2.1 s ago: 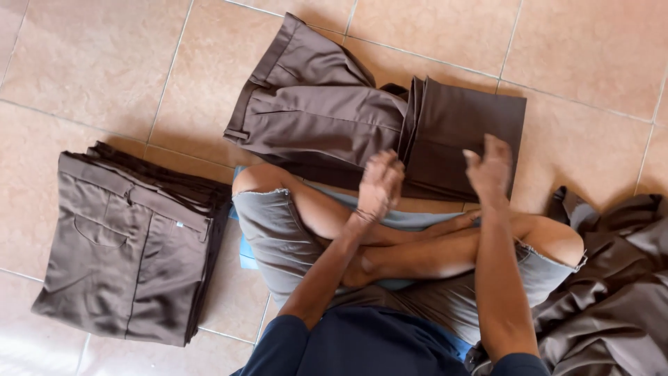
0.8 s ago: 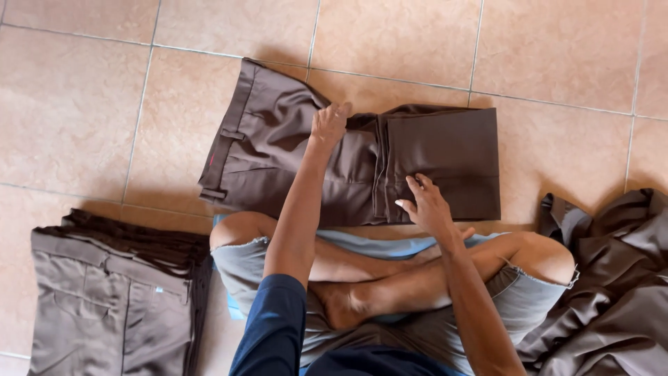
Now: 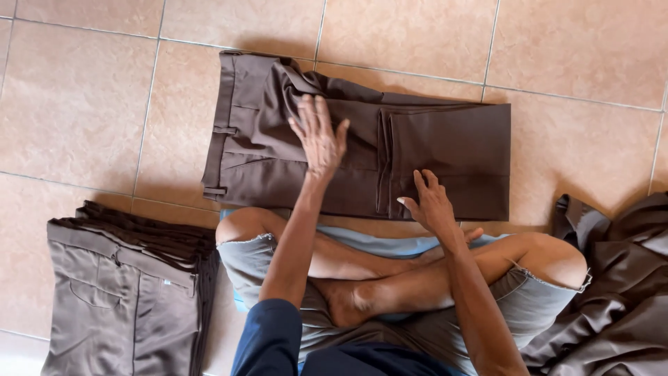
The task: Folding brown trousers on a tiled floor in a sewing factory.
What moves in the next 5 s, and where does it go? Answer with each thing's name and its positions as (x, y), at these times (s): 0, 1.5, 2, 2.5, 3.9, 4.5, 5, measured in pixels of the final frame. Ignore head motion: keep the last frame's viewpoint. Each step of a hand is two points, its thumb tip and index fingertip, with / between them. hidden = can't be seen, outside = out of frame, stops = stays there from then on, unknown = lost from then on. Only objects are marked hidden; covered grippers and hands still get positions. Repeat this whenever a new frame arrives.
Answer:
brown trousers: (355, 146) (364, 142) (366, 142) (369, 137) (357, 141) (363, 136) (324, 134)
left hand: (349, 124)/(322, 100) (391, 186)/(359, 163) (391, 194)/(363, 163) (391, 195)/(364, 162) (395, 159)/(388, 156) (373, 162)/(362, 144) (329, 158)/(311, 137)
right hand: (404, 201)/(417, 171) (399, 107)/(400, 107) (381, 97)/(383, 94) (360, 105)/(359, 103) (452, 169)/(460, 164) (497, 162)/(508, 163) (462, 174)/(471, 172)

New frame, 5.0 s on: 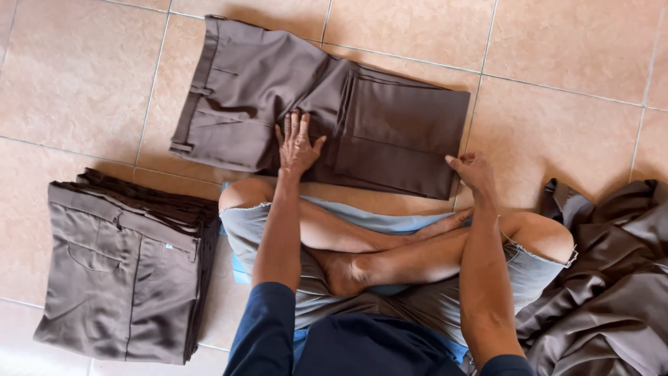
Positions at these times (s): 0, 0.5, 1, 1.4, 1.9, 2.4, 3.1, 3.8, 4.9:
brown trousers: (322, 115) (316, 118) (329, 119) (338, 121) (379, 133) (363, 115) (357, 120) (373, 112) (367, 110)
left hand: (325, 140)/(308, 117) (336, 128)/(331, 129) (355, 143)/(344, 137) (368, 146)/(360, 132) (397, 160)/(391, 149) (397, 155)/(411, 162) (399, 215)/(392, 195) (313, 123)/(299, 126) (345, 102)/(337, 99)
right hand: (453, 161)/(462, 161) (449, 154)/(460, 159) (465, 161)/(477, 161) (472, 158)/(485, 158) (535, 147)/(541, 144) (371, 68)/(381, 65) (413, 152)/(429, 159) (443, 133)/(450, 138) (414, 88)/(414, 86)

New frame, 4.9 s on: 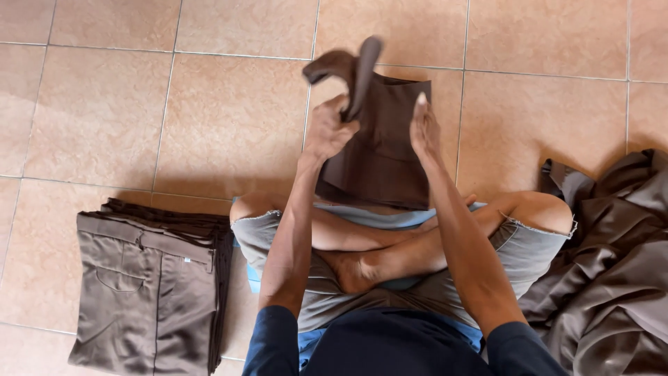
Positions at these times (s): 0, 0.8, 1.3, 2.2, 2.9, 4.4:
left hand: (355, 126)/(347, 124) (392, 196)/(392, 181) (332, 175)/(327, 177) (353, 172)/(338, 176) (325, 160)/(313, 159) (322, 171)/(318, 176)
right hand: (420, 105)/(419, 103) (436, 158)/(426, 163) (382, 175)/(391, 186) (389, 174)/(405, 178) (443, 164)/(453, 162) (441, 167)/(446, 170)

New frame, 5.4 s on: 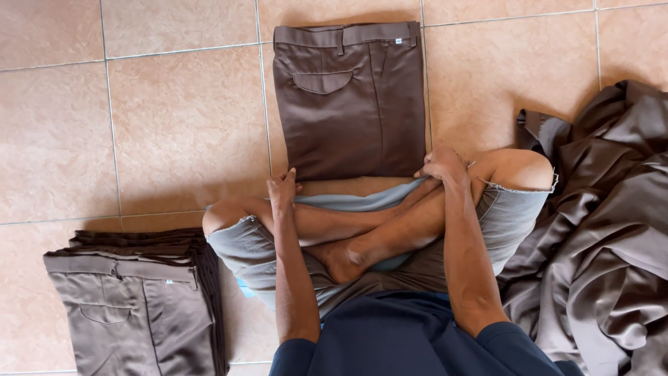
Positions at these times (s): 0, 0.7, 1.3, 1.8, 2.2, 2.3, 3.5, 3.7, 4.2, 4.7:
brown trousers: (351, 102) (345, 106) (339, 106) (325, 96) (325, 99) (325, 100) (334, 110) (337, 111) stops
left hand: (292, 172)/(292, 177) (280, 167)/(276, 175) (308, 164)/(296, 167) (300, 134)/(273, 126) (324, 150)/(292, 132) (326, 148)/(293, 130) (298, 96)/(268, 81) (312, 118)/(279, 105) (330, 150)/(287, 137) (328, 154)/(285, 137)
right hand: (419, 175)/(426, 174) (395, 154)/(406, 148) (400, 80)/(407, 57) (393, 117)/(407, 117) (406, 105)/(414, 101) (403, 105)/(412, 94) (379, 123)/(396, 98) (381, 120)/(398, 97) (390, 117)/(401, 98) (400, 121)/(417, 108)

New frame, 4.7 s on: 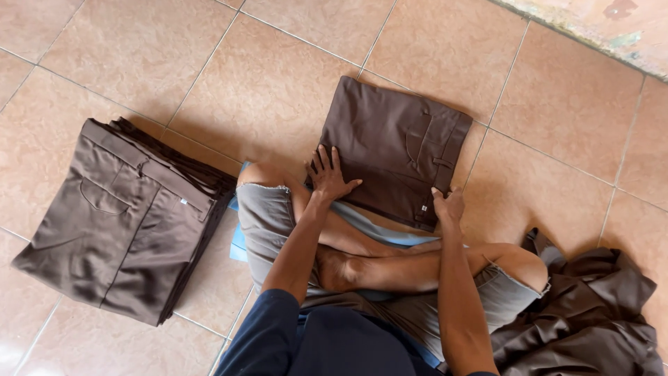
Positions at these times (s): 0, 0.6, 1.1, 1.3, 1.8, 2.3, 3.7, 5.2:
brown trousers: (391, 151) (403, 158) (404, 158) (402, 159) (394, 164) (306, 159) (118, 263) hidden
left hand: (361, 182)/(333, 148) (344, 146)/(329, 141) (351, 146)/(337, 138) (349, 146)/(338, 135) (332, 146)/(326, 134) (217, 179)/(209, 165) (103, 323)/(72, 345) outside
right hand: (434, 188)/(453, 186) (454, 179)/(462, 191) (448, 172)/(470, 178) (447, 174)/(470, 177) (449, 162)/(458, 156) (373, 140)/(372, 132) (174, 219)/(178, 194) outside

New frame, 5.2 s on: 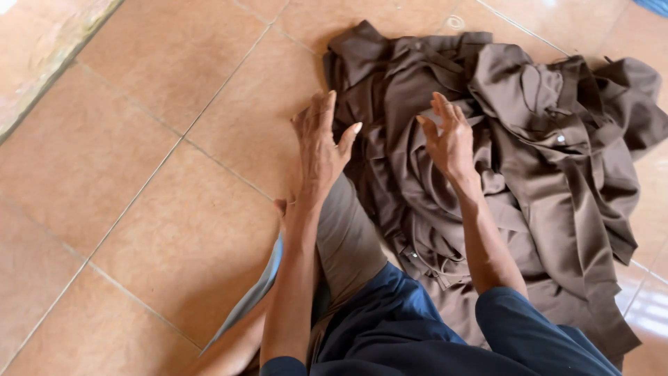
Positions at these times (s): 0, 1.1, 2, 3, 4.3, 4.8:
brown trousers: (405, 136) (438, 138) (369, 180) (276, 213) (239, 234) (199, 290)
left hand: (360, 124)/(332, 92) (420, 136)/(429, 129) (202, 154)/(187, 135) (243, 281)/(218, 300) (252, 265)/(229, 261) outside/(140, 372)
right hand: (418, 119)/(435, 95) (453, 166)/(453, 165) (254, 116)/(247, 122) (328, 212)/(329, 164) (220, 202)/(224, 170) (266, 286)/(265, 287)

